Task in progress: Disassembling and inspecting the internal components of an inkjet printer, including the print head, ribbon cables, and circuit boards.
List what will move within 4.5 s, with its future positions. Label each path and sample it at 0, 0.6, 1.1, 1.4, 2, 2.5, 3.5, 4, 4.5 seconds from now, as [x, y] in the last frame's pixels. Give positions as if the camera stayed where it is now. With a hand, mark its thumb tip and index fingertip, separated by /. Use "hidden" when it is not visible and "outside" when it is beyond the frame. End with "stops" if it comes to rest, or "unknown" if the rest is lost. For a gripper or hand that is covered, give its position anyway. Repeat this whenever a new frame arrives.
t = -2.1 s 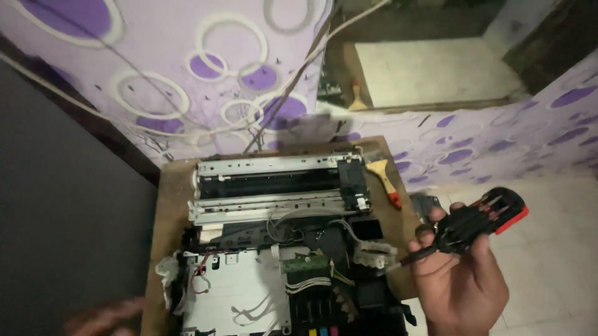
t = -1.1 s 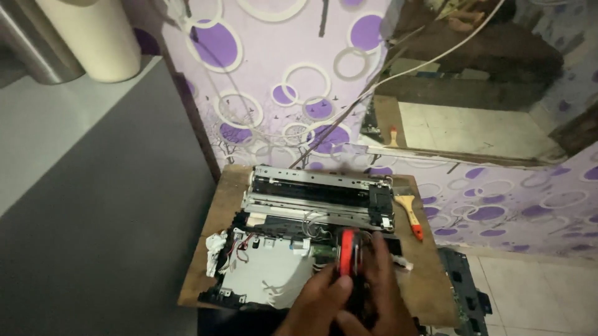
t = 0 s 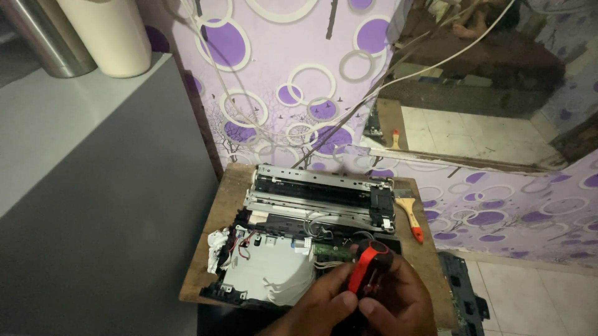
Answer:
red and black screwdriver: [366, 278] [357, 275] [370, 284] [370, 291] [359, 292] [291, 252] [482, 239] [425, 261] [419, 260]
left hand: [355, 294]/[379, 262] [359, 295]/[363, 260] [367, 311]/[353, 266] [366, 317]/[352, 278] [354, 308]/[350, 272] [303, 264]/[310, 247] [261, 259]/[265, 227] [183, 309]/[168, 284] [192, 310]/[194, 291]
right hand: [363, 300]/[364, 255] [379, 290]/[388, 273] [379, 286]/[370, 285] [375, 293]/[367, 296] [349, 309]/[358, 288] [375, 332]/[361, 311] [484, 251]/[462, 246] [422, 263]/[434, 265] [412, 275]/[425, 258]

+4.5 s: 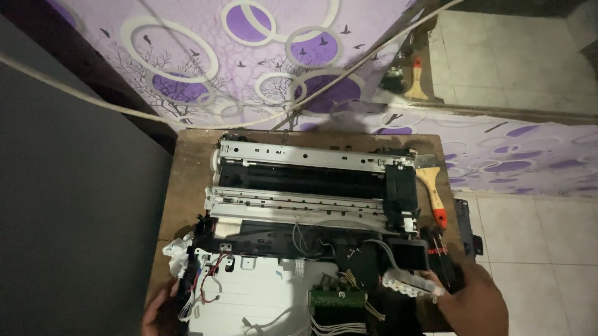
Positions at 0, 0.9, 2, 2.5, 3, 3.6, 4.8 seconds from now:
red and black screwdriver: [439, 259] [445, 273] [445, 273] [445, 273] [445, 273] [466, 276] [522, 288]
opened inkjet printer chassis: [301, 247] [294, 246] [293, 238] [292, 241] [317, 239] [308, 262] [341, 268]
left hand: [165, 319]/[165, 293] [133, 314]/[161, 288] [142, 315]/[153, 283] [117, 311]/[136, 281] [132, 295]/[162, 282] [132, 277]/[156, 256] [201, 273]/[183, 234]
right hand: [430, 281]/[448, 256] [423, 303]/[439, 270] [445, 281]/[408, 242] [399, 286]/[401, 261] [410, 303]/[414, 304] [444, 296]/[467, 272] [513, 321]/[508, 282]

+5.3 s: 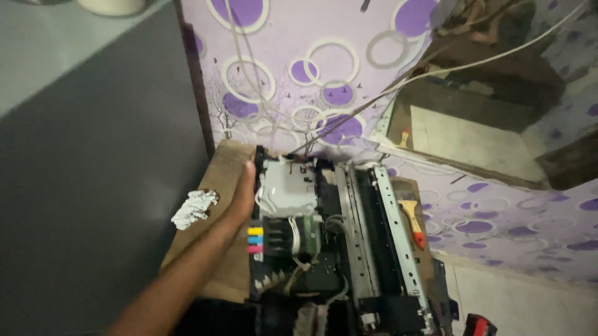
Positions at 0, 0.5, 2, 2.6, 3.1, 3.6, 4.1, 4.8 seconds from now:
red and black screwdriver: [486, 318] [494, 331] [418, 253] [433, 268] [443, 280] [463, 283] [497, 289] [407, 224]
wooden paintbrush with red tip: [410, 210] [410, 210] [410, 210] [409, 209] [439, 221] [408, 206] [171, 214] [221, 219]
crumpled white tissue: [194, 209] [194, 209] [216, 198] [221, 200] [214, 200] [216, 193] stops
left hand: [247, 162]/[264, 148] [243, 149]/[260, 142] [233, 203]/[237, 179] [205, 210]/[210, 185] [181, 207]/[190, 190] [331, 303]/[334, 219] [169, 243]/[182, 242] [217, 246]/[209, 224]

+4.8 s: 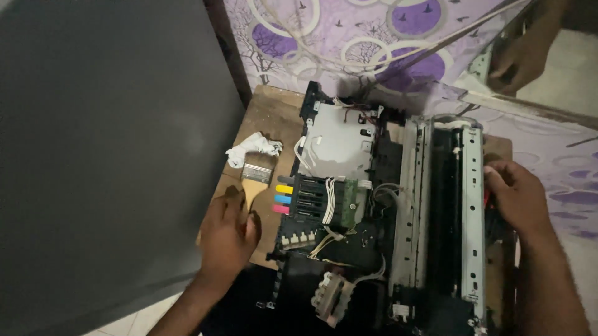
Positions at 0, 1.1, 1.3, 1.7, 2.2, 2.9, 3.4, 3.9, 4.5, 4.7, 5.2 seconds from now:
red and black screwdriver: [491, 203] [494, 215] stops
black ink cartridge holder with colored tabs and circuit boards: [320, 201] [318, 199] [319, 200] [292, 227] [312, 260] [314, 249] [238, 245] [267, 238] [284, 250] [288, 251] [301, 258]
translucent ink damper unit with tubes: [332, 298] [332, 298] [332, 298] [332, 298] [332, 298] [332, 298] [333, 297] [335, 296] [370, 292] stops
left hand: [250, 215]/[242, 191] [320, 232]/[299, 163] [316, 228]/[302, 165] [283, 285]/[261, 197] outside/[273, 216] [315, 313]/[298, 226] [228, 332]/[214, 213] [249, 284]/[239, 198] [264, 269]/[258, 195] [272, 272]/[260, 194] [289, 290]/[266, 202]
right hand: [490, 170]/[485, 172] [550, 221]/[544, 207] [558, 233]/[547, 220] [593, 296]/outside [368, 326]/[390, 292] outside/[357, 329] outside/[367, 285] [327, 323]/[346, 275] [370, 318]/[374, 272] [372, 315]/[373, 268] [362, 314]/[367, 270]

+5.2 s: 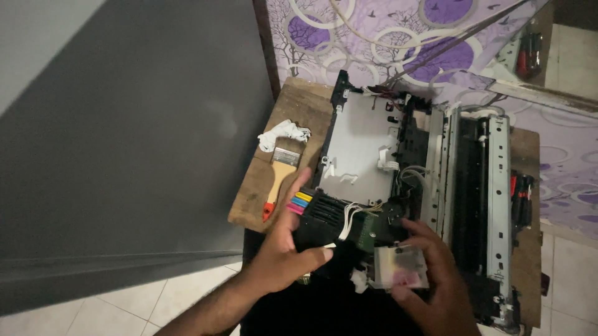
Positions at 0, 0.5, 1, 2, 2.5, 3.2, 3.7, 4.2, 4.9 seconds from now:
black ink cartridge holder with colored tabs and circuit boards: [336, 227] [348, 232] [343, 234] [348, 242] [390, 224] [385, 228] [372, 215] [381, 206] [377, 178]
translucent ink damper unit with tubes: [397, 268] [399, 264] [403, 258] [400, 248] [438, 235] [428, 255] [408, 241] [420, 245] [414, 216]
left hand: [330, 249]/[308, 171] [340, 253]/[315, 176] [339, 240]/[319, 184] [345, 237]/[346, 210] [353, 272]/[367, 209] [399, 282]/[362, 231] [379, 253]/[361, 204] [388, 249]/[362, 203] [379, 218]/[344, 147]
right hand: [393, 282]/[397, 244] [386, 276]/[390, 246] [391, 305]/[417, 274] [378, 289]/[379, 280] [405, 265]/[417, 261] [405, 291]/[395, 275] [380, 287]/[379, 255] [384, 281]/[383, 261] [352, 240]/[358, 235]

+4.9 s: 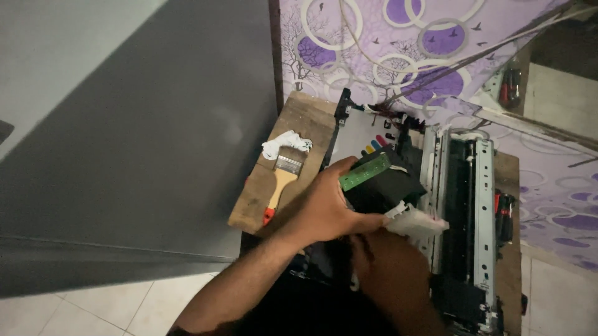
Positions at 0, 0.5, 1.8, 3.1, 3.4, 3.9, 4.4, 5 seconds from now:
black ink cartridge holder with colored tabs and circuit boards: [383, 185] [379, 183] [388, 195] [390, 198] [389, 198] [389, 205] [380, 208] [376, 206]
left hand: [387, 219]/[352, 156] [387, 212]/[376, 174] [399, 216]/[390, 173] [399, 218]/[392, 179] [398, 220]/[385, 177] [401, 228]/[390, 190] [407, 241]/[375, 188] [401, 240]/[362, 200]
right hand: [353, 244]/[359, 241] [354, 237]/[357, 250] [394, 242]/[389, 235] [388, 242]/[384, 232] [391, 242]/[383, 233] [394, 246]/[391, 242] [391, 253]/[390, 241] [394, 253]/[395, 250]

